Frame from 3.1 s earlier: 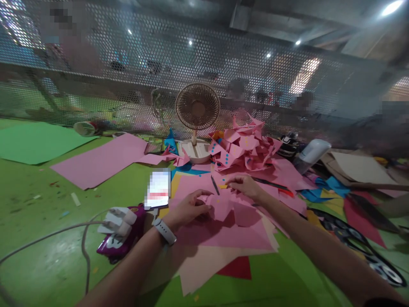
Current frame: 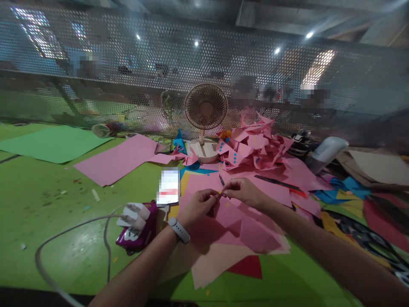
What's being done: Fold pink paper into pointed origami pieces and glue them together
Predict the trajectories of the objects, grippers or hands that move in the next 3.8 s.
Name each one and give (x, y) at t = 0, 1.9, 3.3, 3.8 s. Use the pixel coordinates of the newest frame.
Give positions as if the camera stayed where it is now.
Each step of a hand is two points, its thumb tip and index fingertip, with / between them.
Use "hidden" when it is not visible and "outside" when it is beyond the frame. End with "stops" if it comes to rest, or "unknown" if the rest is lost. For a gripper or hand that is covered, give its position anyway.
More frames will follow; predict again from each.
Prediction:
folded pink origami piece: (236, 219) (231, 208) (227, 202) (227, 192)
right hand: (223, 193)/(222, 194) (236, 201)/(233, 207) (230, 194)/(229, 197) (234, 184)/(234, 187)

